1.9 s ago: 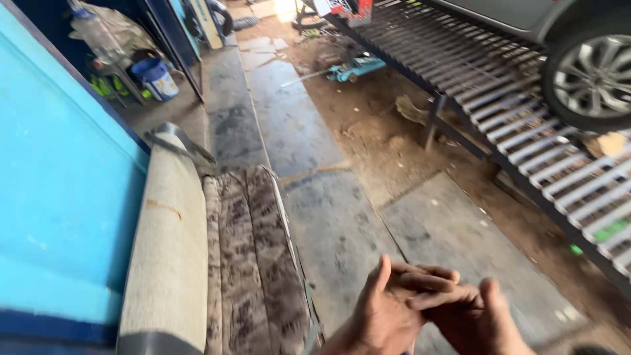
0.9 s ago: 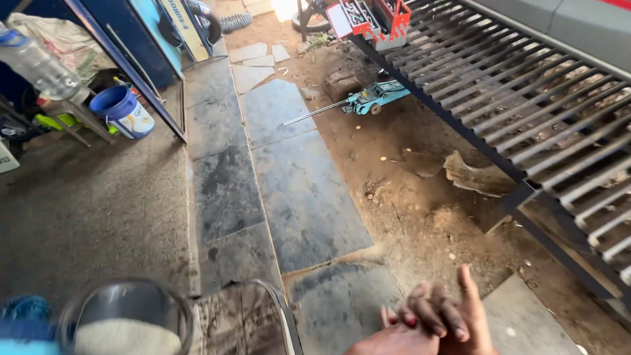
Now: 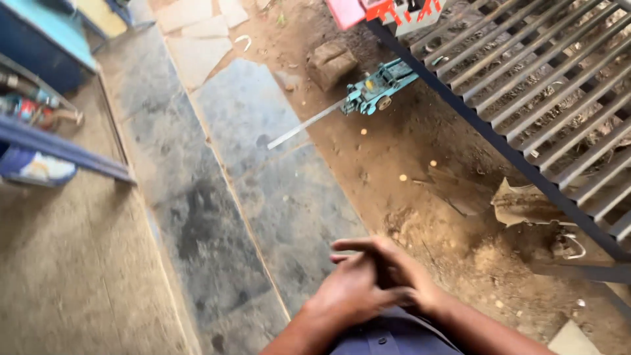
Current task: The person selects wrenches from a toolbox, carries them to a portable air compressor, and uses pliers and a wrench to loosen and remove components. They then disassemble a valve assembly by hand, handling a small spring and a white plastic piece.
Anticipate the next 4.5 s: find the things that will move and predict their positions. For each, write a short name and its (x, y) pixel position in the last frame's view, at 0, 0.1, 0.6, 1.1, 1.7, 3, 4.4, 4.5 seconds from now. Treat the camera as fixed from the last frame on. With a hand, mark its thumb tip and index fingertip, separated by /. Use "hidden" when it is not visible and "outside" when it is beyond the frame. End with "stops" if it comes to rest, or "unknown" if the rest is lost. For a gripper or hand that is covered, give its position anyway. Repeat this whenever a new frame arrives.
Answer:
red cantilever toolbox: (392, 13) (392, 13) (392, 13) (392, 13) (392, 13) (386, 273) (398, 200) (387, 201)
socket-end combination wrench: hidden hidden hidden (404, 153) (337, 249) (311, 238) (248, 237) (251, 232)
left hand: (410, 300)/(385, 253) (423, 297)/(394, 240) (331, 265)/(322, 227) (325, 257)/(325, 222) (335, 292)/(339, 279) (322, 244)/(320, 232) (271, 207)/(268, 211) (277, 201)/(269, 208)
right hand: (383, 248)/(344, 248) (409, 246)/(384, 234) (453, 237)/(447, 240) (442, 311)/(439, 308) (372, 343)/(379, 341) (445, 314)/(473, 289) (523, 219)/(528, 203) (465, 232)/(466, 225)

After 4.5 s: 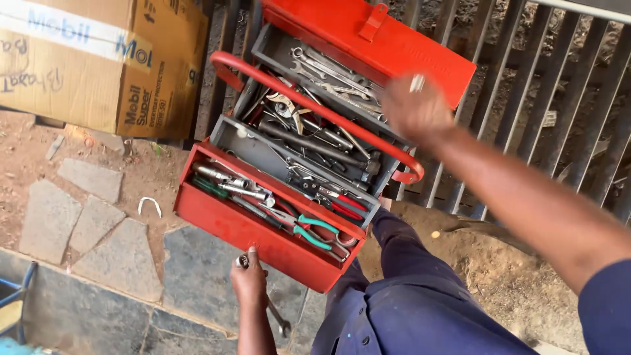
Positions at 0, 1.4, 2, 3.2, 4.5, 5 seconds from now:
red cantilever toolbox: (317, 143) (320, 106) stops
socket-end combination wrench: (266, 299) (337, 213) (332, 212) (305, 188) (288, 283) (311, 304)
medium open-ended wrench: (345, 91) (345, 91) (374, 130) (310, 158) (281, 275) (334, 314)
large open-ended wrench: hidden hidden hidden (403, 40) (437, 95) (399, 280)
left hand: (254, 246)/(257, 255) (313, 177)/(345, 187) (320, 176)/(329, 161) (290, 152)/(309, 159) (301, 246)/(277, 220) (338, 282)/(334, 256)
right hand: (391, 99)/(386, 92) (357, 119)/(393, 94) (410, 167)/(399, 146) (369, 75)/(410, 54) (409, 118)/(403, 107) (390, 279)/(384, 284)

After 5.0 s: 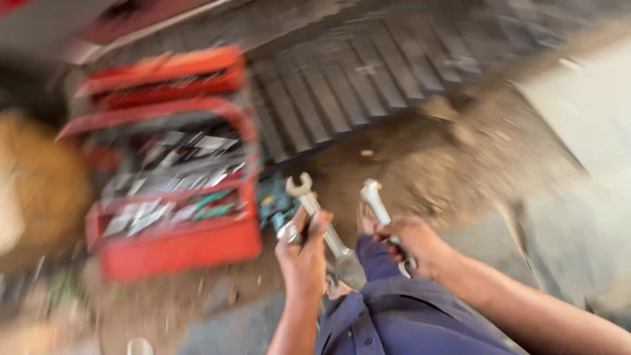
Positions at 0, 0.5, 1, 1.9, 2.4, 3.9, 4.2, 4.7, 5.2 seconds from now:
socket-end combination wrench: (306, 252) (336, 237) (404, 160) (488, 66) outside outside outside outside outside
medium open-ended wrench: (319, 221) (362, 221) (381, 137) (507, 76) outside outside outside outside outside
large open-ended wrench: (386, 225) (396, 272) (457, 234) outside hidden outside outside outside outside
left hand: (322, 217)/(312, 200) (360, 233)/(366, 220) (394, 165)/(398, 165) (505, 82)/(506, 83) outside outside outside outside outside
right hand: (378, 226)/(377, 237) (391, 262)/(382, 262) (447, 225)/(449, 221) (624, 173)/(617, 182) (606, 174)/(594, 187) outside outside outside outside

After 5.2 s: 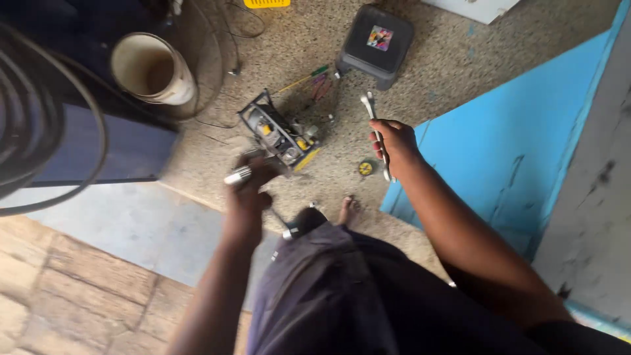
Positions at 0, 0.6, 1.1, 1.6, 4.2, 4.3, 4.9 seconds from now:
socket-end combination wrench: (264, 205) (255, 144) (268, 144) (278, 111) hidden hidden (335, 124)
medium open-ended wrench: (271, 168) (247, 121) (244, 134) (251, 141) hidden hidden (310, 133)
large open-ended wrench: (379, 136) (372, 98) (319, 70) (256, 41) (283, 105) (294, 102) (296, 101)
left hand: (260, 161)/(265, 154) (236, 117)/(244, 115) (235, 134)/(235, 132) (238, 148)/(236, 149) unknown
right hand: (373, 125)/(372, 126) (369, 96)/(370, 98) (310, 81)/(318, 83) (249, 70)/(259, 71) (281, 134)/(278, 131) (292, 129)/(292, 127) (291, 120)/(286, 122)

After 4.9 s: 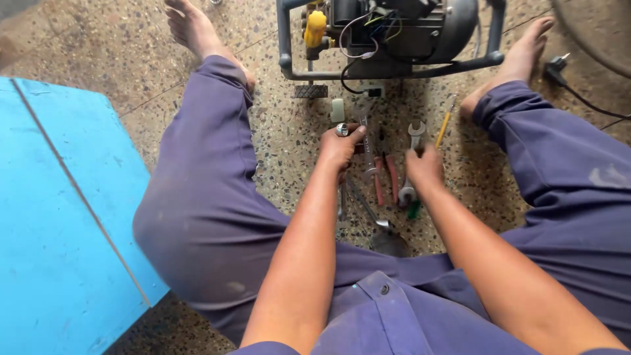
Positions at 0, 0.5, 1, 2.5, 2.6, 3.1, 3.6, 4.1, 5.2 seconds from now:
socket-end combination wrench: (341, 173) (337, 164) (338, 157) (344, 177) stops
medium open-ended wrench: (368, 148) (366, 140) (373, 133) (363, 107) (360, 103) (356, 91) (361, 89) (365, 90) (348, 79)
portable compressor with tubular frame: (389, 35) (389, 35) (389, 35) (402, 58) (401, 56) (395, 61) (405, 62) (412, 63) (391, 58)
left hand: (363, 129)/(362, 128) (333, 120)/(339, 132) (328, 124)/(328, 133) (356, 82)/(353, 76) (355, 82)/(352, 76) (351, 80)/(350, 76) (349, 84)/(349, 84) (351, 87)/(348, 78) (335, 83)/(337, 77)
right hand: (404, 151)/(409, 147) (367, 149)/(362, 147) (374, 148)/(368, 139) (357, 107)/(359, 102) (356, 109)/(360, 100) (354, 98)/(353, 82) (357, 98)/(360, 84) (359, 120)/(364, 116) (350, 104)/(351, 108)

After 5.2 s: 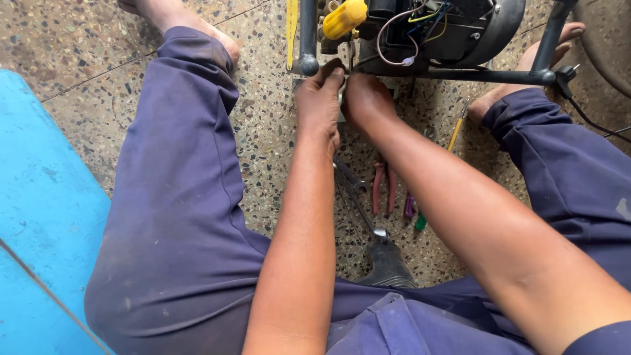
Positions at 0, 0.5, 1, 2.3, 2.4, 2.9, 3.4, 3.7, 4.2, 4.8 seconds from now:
medium open-ended wrench: (351, 64) (366, 91) (350, 69) (360, 92) (365, 95) (362, 93) (363, 94) (376, 89) (356, 75) (381, 93)
portable compressor with tubular frame: (422, 33) (417, 35) (423, 36) (422, 39) (425, 39) (435, 41) (432, 31) (440, 36) (441, 35) (445, 45)
left hand: (339, 70)/(340, 63) (345, 68)/(345, 57) (344, 77)/(341, 66) (345, 77)/(344, 70) (346, 75)/(345, 70) (346, 75)/(345, 71) (354, 89)/(328, 60) (354, 99)/(335, 59) (331, 85)/(334, 65) (357, 74)/(356, 67)
right hand: (356, 93)/(356, 98) (358, 79)/(347, 88) (348, 98)/(353, 105) (358, 100)/(359, 119) (361, 90)/(359, 117) (359, 92)/(358, 112) (362, 115)/(365, 119) (375, 85)/(370, 104) (362, 102)/(365, 100) (381, 91)/(368, 99)

